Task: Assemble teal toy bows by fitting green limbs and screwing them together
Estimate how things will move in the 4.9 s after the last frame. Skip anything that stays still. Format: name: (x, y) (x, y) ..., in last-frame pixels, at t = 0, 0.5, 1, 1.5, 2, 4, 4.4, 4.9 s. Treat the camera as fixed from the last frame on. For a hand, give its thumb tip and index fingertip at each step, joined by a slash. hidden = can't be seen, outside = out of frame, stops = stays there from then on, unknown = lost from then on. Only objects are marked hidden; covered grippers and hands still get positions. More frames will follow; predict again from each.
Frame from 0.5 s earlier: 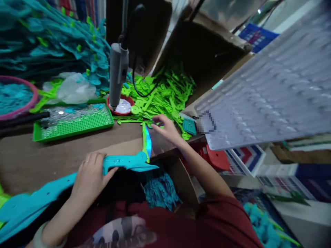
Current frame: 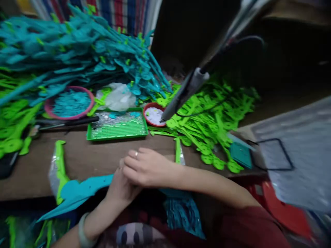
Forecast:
teal toy bow with green limbs: (124, 185) (119, 184) (108, 186) (117, 184) (121, 184) (120, 175) (114, 176) (117, 178)
small hammer with black handle: (65, 123) (66, 127) (70, 149) (85, 166) (93, 185) (161, 144) stops
left hand: (142, 180)/(138, 168) (131, 195)/(131, 177) (122, 190)/(127, 180) (123, 191)/(129, 181) (124, 186)/(131, 183) (144, 177)/(146, 169) (146, 179)/(143, 168) (143, 178)/(141, 166)
right hand: (124, 166)/(126, 166) (35, 133)/(28, 128) (53, 167)/(35, 155) (75, 176)/(58, 171) (92, 193)/(69, 193) (159, 112)/(158, 114) (162, 105)/(159, 105) (161, 107)/(156, 105)

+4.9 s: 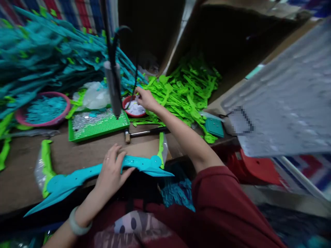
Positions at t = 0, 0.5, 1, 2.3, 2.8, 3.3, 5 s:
teal toy bow with green limbs: (106, 169) (113, 168) (113, 168) (106, 169) (98, 162) outside hidden

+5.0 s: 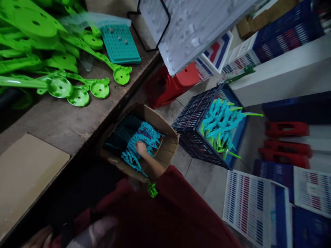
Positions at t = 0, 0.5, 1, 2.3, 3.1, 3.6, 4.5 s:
teal bow half shell with wires: hidden hidden (165, 159) outside hidden hidden outside
right hand: (134, 145)/(136, 142) (133, 148)/(135, 145) (162, 148)/(157, 142) outside unknown

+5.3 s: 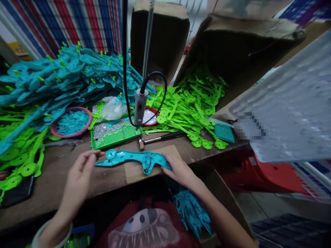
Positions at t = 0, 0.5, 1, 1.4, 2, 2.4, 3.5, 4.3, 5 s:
teal bow half shell with wires: (147, 161) (136, 170) (133, 171) (133, 171) (134, 159) (132, 168) (127, 160) stops
left hand: (97, 155)/(100, 149) (130, 160)/(127, 150) (131, 154)/(132, 145) (110, 151)/(112, 150) (110, 168)/(110, 168) (125, 167)/(125, 167) (108, 159)/(107, 155) (100, 136)/(103, 132) (100, 192)/(106, 174)
right hand: (163, 168)/(159, 156) (143, 164)/(138, 151) (130, 153)/(131, 153) (152, 149)/(156, 150) (147, 158)/(143, 158) (147, 163)/(144, 164) (145, 149)/(143, 143) (163, 146)/(158, 139) (131, 150)/(126, 144)

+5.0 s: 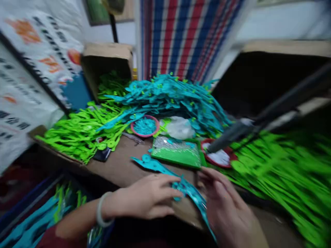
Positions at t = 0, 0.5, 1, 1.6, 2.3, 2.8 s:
teal bow half shell with wires: (181, 185) (181, 185) (181, 185) (181, 185) (179, 178) (154, 164)
green bow limb: hidden hidden hidden (168, 160) (144, 135) hidden
left hand: (166, 200)/(173, 187) (74, 120)/(70, 117) unknown

